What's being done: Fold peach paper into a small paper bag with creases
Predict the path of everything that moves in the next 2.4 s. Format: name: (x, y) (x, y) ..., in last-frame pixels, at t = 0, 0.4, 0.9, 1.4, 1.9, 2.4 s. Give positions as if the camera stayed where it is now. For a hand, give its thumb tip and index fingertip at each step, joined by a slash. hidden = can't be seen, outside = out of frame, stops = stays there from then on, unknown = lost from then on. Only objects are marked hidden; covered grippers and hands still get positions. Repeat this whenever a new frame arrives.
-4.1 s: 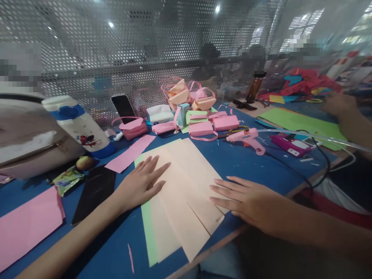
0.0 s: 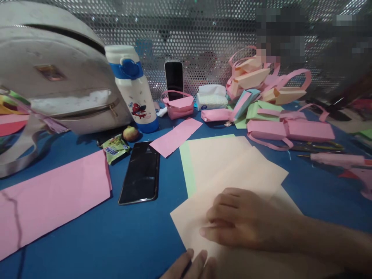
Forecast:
creased peach paper sheet: (224, 186) (227, 188) (227, 188) (225, 189) (232, 194) (232, 194)
right hand: (214, 232)/(204, 232) (217, 221)/(204, 231) (216, 221)/(210, 227) (212, 217)/(190, 199) (214, 213)/(192, 195) (213, 216)/(190, 196)

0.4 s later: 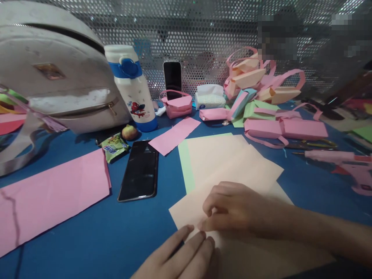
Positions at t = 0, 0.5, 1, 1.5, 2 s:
creased peach paper sheet: (224, 184) (224, 183) (223, 186) (229, 190) (229, 190)
right hand: (214, 216)/(202, 226) (213, 216)/(208, 221) (209, 212)/(188, 196) (211, 209)/(190, 191) (211, 212)/(189, 192)

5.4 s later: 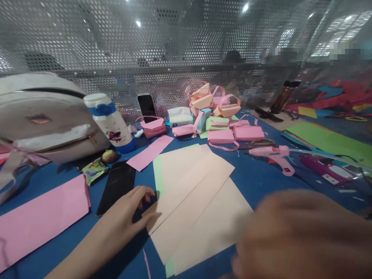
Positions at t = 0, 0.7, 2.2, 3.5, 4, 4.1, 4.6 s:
creased peach paper sheet: (193, 198) (194, 192) (203, 199) (200, 202) (199, 206) (198, 206) (191, 190)
left hand: (157, 210)/(154, 200) (163, 194)/(161, 195) (169, 224)/(176, 217) (166, 215)/(174, 213) (160, 213)/(166, 208) (159, 214)/(166, 208) (158, 193)/(170, 189)
right hand: (240, 269)/(223, 247) (193, 184)/(191, 180) (204, 225)/(184, 208) (188, 210)/(189, 208) (191, 201)/(190, 202) (192, 201)/(191, 202) (197, 182)/(193, 182)

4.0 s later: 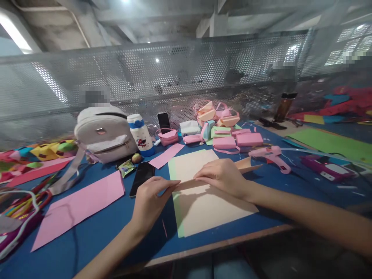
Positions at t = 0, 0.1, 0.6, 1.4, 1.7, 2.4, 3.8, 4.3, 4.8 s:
creased peach paper sheet: (201, 182) (200, 182) (196, 175) (198, 172) (200, 171) (202, 175) (195, 180) stops
left hand: (175, 183)/(179, 183) (175, 183)/(179, 183) (173, 176)/(182, 174) (183, 169)/(188, 173) (189, 167)/(192, 173) (187, 172)/(189, 178) (185, 189)/(194, 186) unknown
right hand: (195, 179)/(195, 181) (196, 179)/(196, 181) (200, 169)/(198, 170) (207, 167)/(207, 169) (206, 167)/(204, 169) (225, 161)/(225, 165) (208, 191)/(197, 181) (209, 200)/(195, 186) (229, 195)/(222, 170)

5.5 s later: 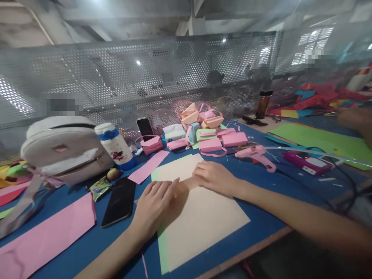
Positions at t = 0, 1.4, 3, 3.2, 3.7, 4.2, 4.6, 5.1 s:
creased peach paper sheet: (185, 188) (179, 190) (180, 185) (177, 183) (172, 182) (163, 205) (168, 205) (188, 183)
left hand: (169, 193)/(178, 180) (173, 212)/(184, 197) (159, 179)/(162, 166) (157, 175)/(163, 171) (154, 176)/(163, 174) (158, 173)/(151, 189) (180, 171)/(175, 167) (158, 163)/(158, 156)
right hand: (198, 182)/(194, 179) (195, 181)/(192, 175) (193, 175)/(196, 178) (194, 177)/(192, 175) (190, 168)/(185, 169) (198, 185)/(182, 171) (180, 182)/(173, 170) (197, 172)/(193, 166)

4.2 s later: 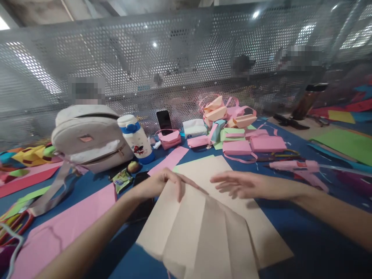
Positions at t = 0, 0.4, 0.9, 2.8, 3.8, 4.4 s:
creased peach paper sheet: (201, 229) (206, 230) (218, 195) (214, 206) (217, 207) (218, 200)
left hand: (192, 186)/(183, 203) (226, 194)/(214, 183) (190, 172)/(188, 161) (205, 230)/(220, 219) (192, 230)/(208, 223) (207, 226)/(219, 218)
right hand: (238, 205)/(213, 181) (221, 203)/(202, 178) (231, 185)/(223, 174) (240, 223)/(249, 224) (245, 206)/(251, 214) (238, 195)/(231, 167)

